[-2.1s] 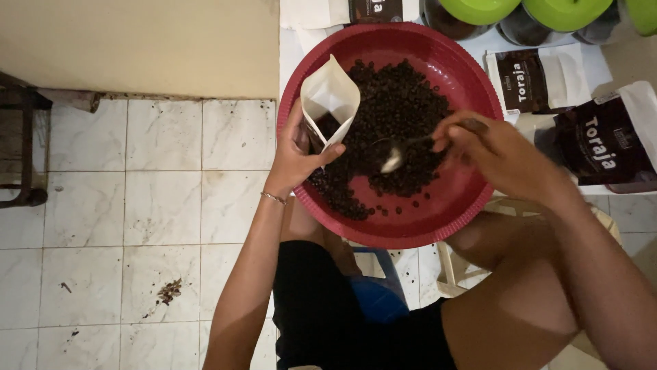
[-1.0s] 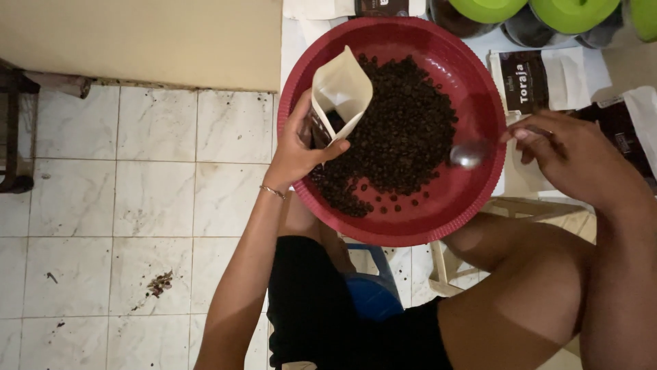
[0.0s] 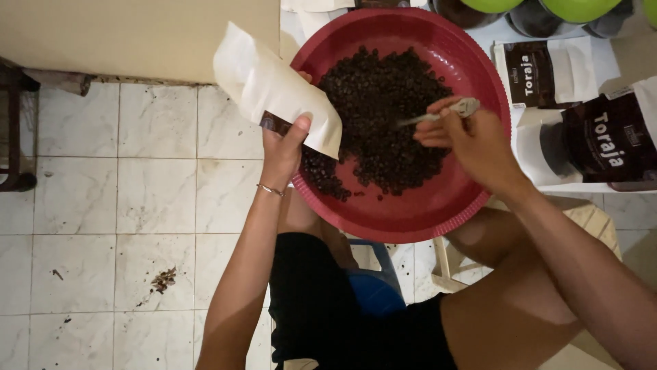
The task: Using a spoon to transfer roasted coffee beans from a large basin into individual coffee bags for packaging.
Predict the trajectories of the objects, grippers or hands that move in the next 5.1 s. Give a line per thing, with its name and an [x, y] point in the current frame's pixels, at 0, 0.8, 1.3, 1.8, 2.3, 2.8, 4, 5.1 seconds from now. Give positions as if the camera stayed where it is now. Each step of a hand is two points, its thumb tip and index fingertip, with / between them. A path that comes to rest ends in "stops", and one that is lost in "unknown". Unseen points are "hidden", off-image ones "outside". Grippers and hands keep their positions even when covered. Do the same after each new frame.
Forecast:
white and brown coffee pouch: [279, 92] [298, 94] [299, 92] [300, 96] [300, 94] [302, 95] [347, 111] [338, 106]
long metal spoon: [420, 119] [511, 124] [469, 149] [446, 138] [478, 140] [458, 128] [522, 36] [539, 26]
left hand: [313, 112]/[297, 79] [326, 121]/[311, 84] [325, 123]/[305, 85] [328, 129]/[305, 87] [330, 127]/[307, 85] [328, 125]/[314, 89] [357, 150]/[344, 94] [350, 149]/[331, 84]
right hand: [446, 114]/[428, 111] [556, 94]/[526, 122] [517, 108]/[498, 131] [487, 106]/[466, 121] [520, 97]/[496, 119] [500, 91]/[478, 111] outside/[564, 33] [621, 13]/[554, 27]

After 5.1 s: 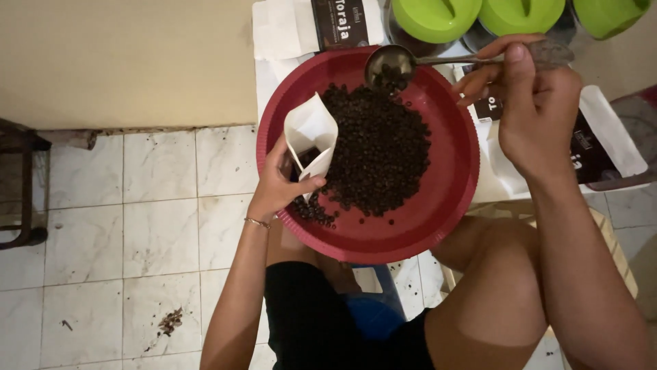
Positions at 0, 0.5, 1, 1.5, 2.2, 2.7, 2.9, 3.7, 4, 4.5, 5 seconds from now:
white and brown coffee pouch: [310, 141] [313, 141] [316, 141] [256, 136] [205, 131] [209, 129] [221, 126] [313, 132] [315, 139] [299, 136] [294, 136]
long metal spoon: [460, 61] [468, 63] [391, 86] [440, 147] [347, 198] [344, 191] [352, 184] [460, 97] [383, 107] [482, 139] [423, 180]
left hand: [325, 178]/[302, 121] [326, 178]/[303, 121] [327, 178]/[303, 120] [274, 162]/[275, 115] [267, 158]/[220, 88] [271, 156]/[224, 103] [277, 159]/[231, 112] [330, 166]/[300, 119] [330, 166]/[301, 120] [320, 167]/[290, 121] [321, 168]/[281, 118]
right hand: [518, 47]/[476, 59] [534, 39]/[498, 55] [503, 129]/[444, 99] [457, 111]/[450, 142] [364, 173]/[366, 186] [368, 172]/[362, 186] [378, 169]/[373, 183] [512, 87]/[496, 108] [446, 140]/[414, 135] [490, 134]/[477, 139] [448, 158]/[422, 177]

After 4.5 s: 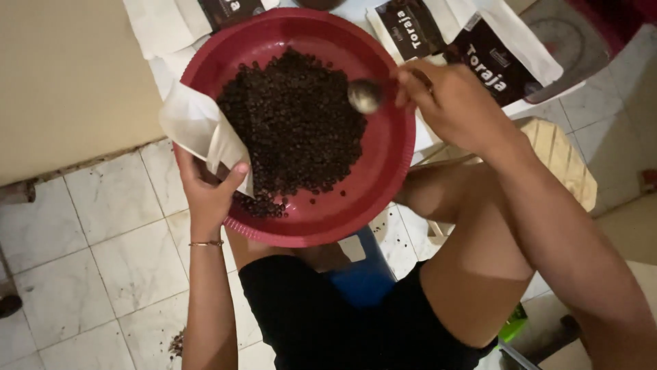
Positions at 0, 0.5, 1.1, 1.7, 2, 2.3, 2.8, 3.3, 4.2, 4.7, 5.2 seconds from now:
long metal spoon: [394, 85] [353, 143] [341, 105] [338, 97] [340, 96] [312, 107] [303, 116] [317, 107] [298, 103] [290, 105] [304, 122]
left hand: [243, 160]/[193, 120] [251, 160]/[187, 118] [258, 165]/[200, 121] [255, 167]/[204, 124] stops
right hand: [399, 78]/[391, 85] [369, 115]/[353, 140] [369, 93]/[351, 100] [367, 96]/[344, 94] [367, 94]/[345, 89] [331, 100]/[319, 108] [316, 104]/[309, 116] [338, 92]/[323, 102] [320, 98]/[303, 100] [313, 113]/[295, 106] [315, 111]/[314, 123]

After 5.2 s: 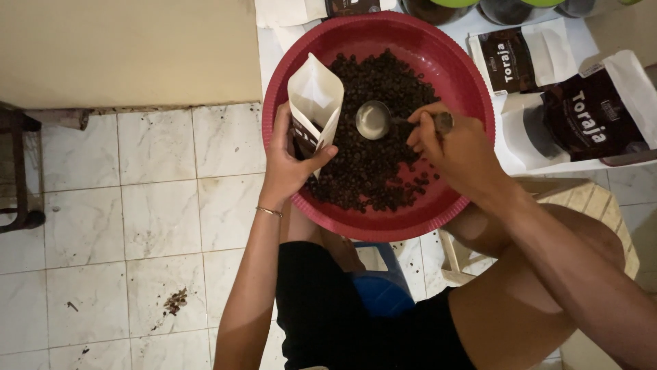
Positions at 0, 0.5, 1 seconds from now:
right hand: [422, 113]/[411, 125] [422, 108]/[408, 117] [439, 101]/[417, 110]

